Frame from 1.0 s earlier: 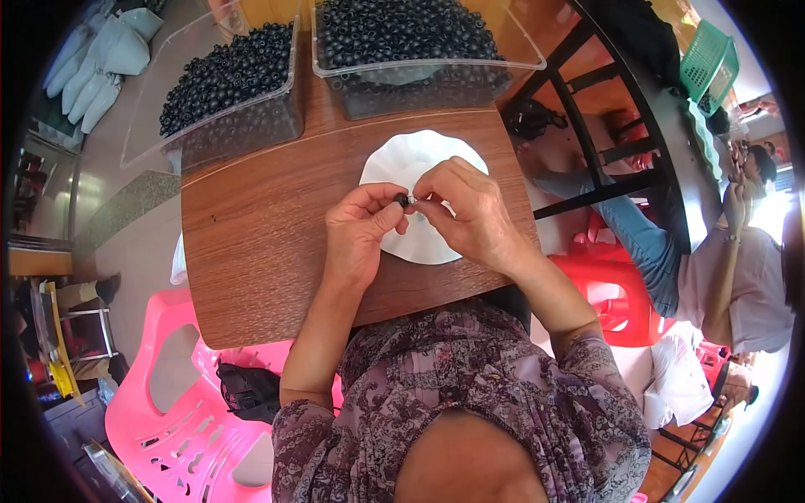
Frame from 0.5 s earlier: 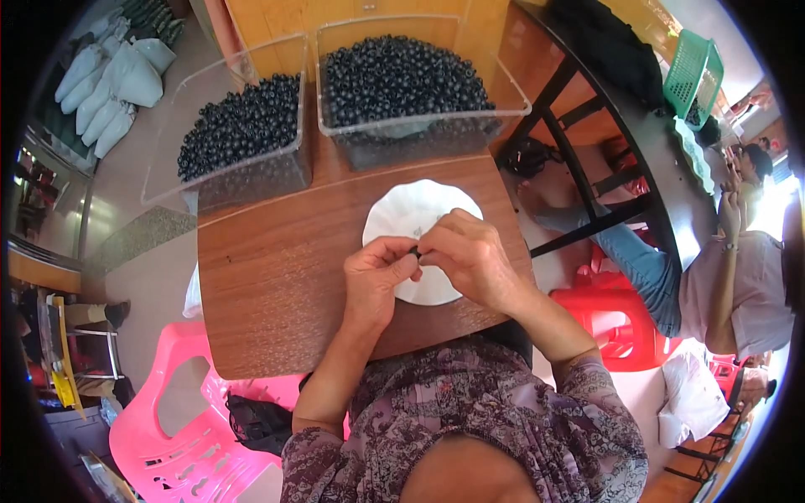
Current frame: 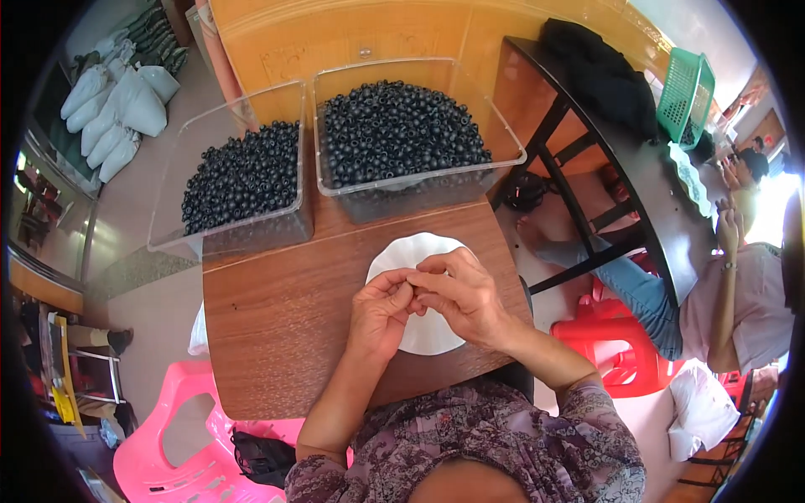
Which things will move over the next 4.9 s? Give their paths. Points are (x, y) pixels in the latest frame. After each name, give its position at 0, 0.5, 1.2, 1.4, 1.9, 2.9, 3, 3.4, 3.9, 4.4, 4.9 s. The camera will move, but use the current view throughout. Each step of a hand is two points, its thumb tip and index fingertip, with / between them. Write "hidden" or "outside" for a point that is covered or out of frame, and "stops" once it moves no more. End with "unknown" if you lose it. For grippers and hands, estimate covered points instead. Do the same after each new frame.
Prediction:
round black plastic bead: (412, 296) (411, 284) (408, 280) (407, 279) (405, 277) (415, 285) stops
small black plastic insert: hidden hidden hidden hidden (417, 253) (423, 285) (424, 283) (427, 281) (430, 279) (422, 279) (422, 284)
right hand: (432, 293)/(424, 273) (431, 127)/(428, 119) (428, 124)/(424, 125) (429, 128)/(428, 123) (427, 250)/(422, 242) (431, 289)/(426, 279) (432, 286)/(428, 277) (433, 283)/(425, 277) (436, 281)/(431, 269) (431, 285)/(426, 274) (429, 288)/(425, 278)

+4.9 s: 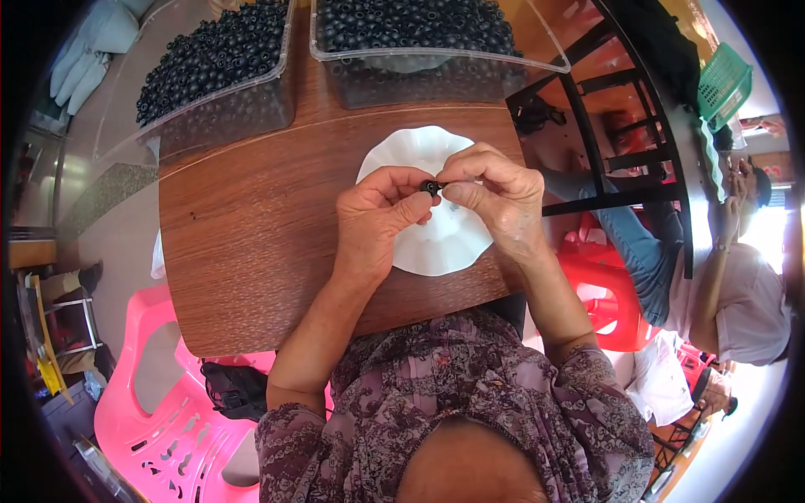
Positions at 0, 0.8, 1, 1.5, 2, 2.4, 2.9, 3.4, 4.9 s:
left hand: (430, 195)/(427, 178) (433, 199)/(430, 181) (434, 197)/(431, 183) (428, 195)/(430, 183) (417, 191)/(421, 181) (409, 189)/(414, 182) (404, 191)/(409, 182) (415, 187)/(420, 175) (423, 195)/(428, 186)
right hand: (448, 193)/(445, 179) (446, 197)/(446, 182) (446, 194)/(444, 182) (443, 194)/(438, 182) (431, 205)/(434, 178) (432, 199)/(433, 177) (418, 197)/(426, 178) (426, 197)/(435, 171) (432, 204)/(437, 182)

